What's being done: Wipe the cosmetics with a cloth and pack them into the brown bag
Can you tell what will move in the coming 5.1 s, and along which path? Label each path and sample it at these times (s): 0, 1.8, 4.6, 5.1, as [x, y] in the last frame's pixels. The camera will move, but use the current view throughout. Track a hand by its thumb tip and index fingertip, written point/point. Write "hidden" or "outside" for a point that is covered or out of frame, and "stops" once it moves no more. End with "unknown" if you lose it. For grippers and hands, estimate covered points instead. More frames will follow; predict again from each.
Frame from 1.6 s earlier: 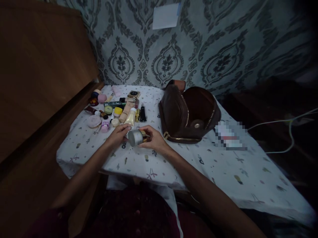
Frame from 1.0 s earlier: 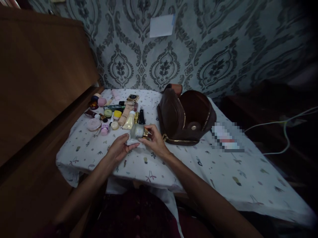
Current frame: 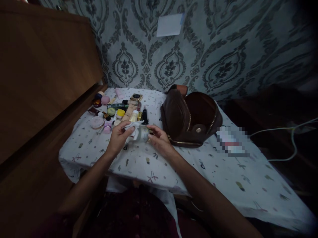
frosted jar with gold cap: [145, 134] [189, 110] hidden hidden
white wiping cloth: [134, 131] [143, 138] [144, 139] [145, 140]
left hand: [135, 128]/[135, 126] [149, 138]/[144, 136] stops
right hand: [148, 135]/[146, 127] [189, 117]/[190, 109] unknown

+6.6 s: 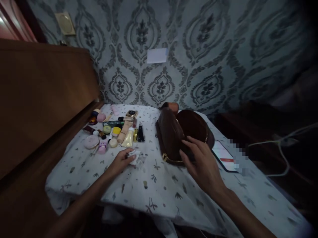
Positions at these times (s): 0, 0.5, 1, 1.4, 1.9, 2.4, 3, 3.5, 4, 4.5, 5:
white wiping cloth: [135, 157] [106, 126] hidden hidden hidden hidden hidden hidden hidden hidden hidden
jar with dark blue lid: [95, 113] [95, 113] [95, 113] [95, 113] [96, 114] [99, 110] [103, 104] [116, 114] [114, 116] stops
left hand: [138, 155]/[137, 155] [108, 124]/[109, 121] [114, 124]/[115, 121] [113, 122]/[116, 120] [96, 109]/[93, 110] [102, 115]/[97, 112] [104, 109]/[105, 103] [115, 113]/[120, 112] [120, 112]/[120, 110] [119, 109]/[121, 108] [112, 113]/[110, 111]
right hand: [180, 152]/[180, 143] [135, 154]/[132, 154] [132, 155]/[128, 156] [132, 155]/[129, 156] [132, 154]/[129, 156] [133, 153]/[129, 156] [133, 155]/[129, 157] stops

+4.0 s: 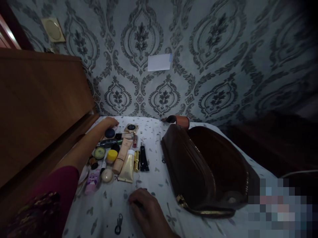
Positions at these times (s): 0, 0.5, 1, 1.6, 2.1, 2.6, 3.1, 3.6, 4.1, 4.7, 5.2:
left hand: [116, 127]/[116, 124] [115, 124]/[117, 122] [106, 128]/[105, 125] [84, 143]/[87, 142] [81, 176]/[77, 166] [80, 181]/[76, 166] [79, 183]/[75, 166] [76, 187]/[76, 168] [77, 185]/[75, 168] [76, 186]/[76, 168] [78, 186]/[74, 166]
right hand: [134, 205]/[129, 205] [134, 204]/[128, 206] [134, 204]/[127, 207] [129, 206]/[124, 209] [130, 208]/[124, 209] [131, 211]/[124, 212] stops

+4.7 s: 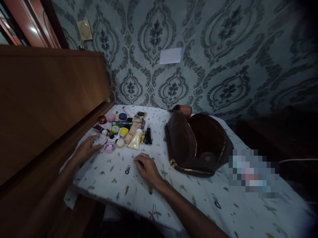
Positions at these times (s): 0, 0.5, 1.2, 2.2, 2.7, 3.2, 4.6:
white wiping cloth: hidden hidden [105, 144] hidden hidden hidden [138, 153]
gold square compact with black circle: [141, 115] [141, 115] [141, 115] [141, 115] [142, 114] [145, 110] [143, 159]
round pale pink compact: [100, 139] [100, 140] [112, 142] [125, 153] stops
left hand: [102, 144]/[101, 135] [103, 145]/[99, 134] [116, 148]/[113, 136] [140, 114]/[135, 114] [148, 116]/[139, 113] [148, 113]/[143, 110] [138, 148]/[139, 147]
right hand: [138, 163]/[133, 163] [138, 163]/[133, 163] [137, 164]/[133, 163] [139, 164]/[136, 162] [138, 163]/[136, 160] [142, 157]/[139, 155] [142, 162]/[141, 156]

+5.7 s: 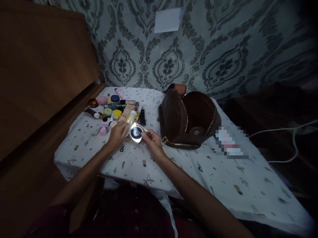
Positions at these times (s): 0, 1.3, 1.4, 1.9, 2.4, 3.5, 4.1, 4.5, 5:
white wiping cloth: [127, 132] [140, 137] [140, 140] [128, 138] [132, 132] [124, 140] [124, 138] [129, 142] [130, 139]
gold square compact with black circle: [136, 133] [143, 134] [141, 132] [137, 134] [136, 140] [135, 134] [134, 133] [138, 135] [139, 138]
left hand: [129, 125]/[129, 131] [141, 135]/[144, 133] [141, 139]/[145, 138] [128, 138]/[131, 134] [133, 130]/[134, 127] [126, 135]/[125, 130] [125, 131]/[125, 125] [133, 134]/[130, 127] [135, 126]/[133, 131]
right hand: [141, 133]/[142, 134] [146, 129]/[142, 134] [146, 129]/[141, 134] [142, 131]/[142, 132] [141, 132]/[137, 135] [142, 132]/[140, 133] [140, 134]/[138, 129] [140, 134]/[136, 132] [136, 143]/[132, 135]

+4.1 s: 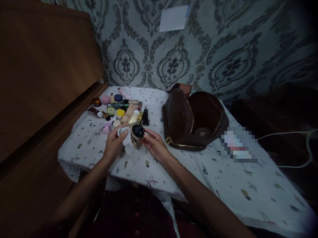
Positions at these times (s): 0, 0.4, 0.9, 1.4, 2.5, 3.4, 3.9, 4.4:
white wiping cloth: [127, 138] [132, 142] [134, 139] [130, 132] [132, 133] [135, 141] [126, 136] [135, 137]
gold square compact with black circle: [138, 133] [141, 136] [142, 138] [139, 145] [144, 136] [148, 130] [139, 134] [141, 137]
left hand: [128, 130]/[129, 125] [136, 134]/[134, 127] [139, 125]/[137, 131] [135, 127]/[133, 125] [133, 131]/[134, 124] [138, 136]/[137, 132] [130, 136]/[130, 127] [128, 142]/[141, 128]
right hand: [144, 134]/[142, 129] [143, 134]/[139, 132] [139, 143]/[135, 135] [136, 159]/[131, 135] [142, 144]/[141, 127] [139, 139]/[154, 122] [140, 137]/[145, 122] [139, 143]/[138, 137]

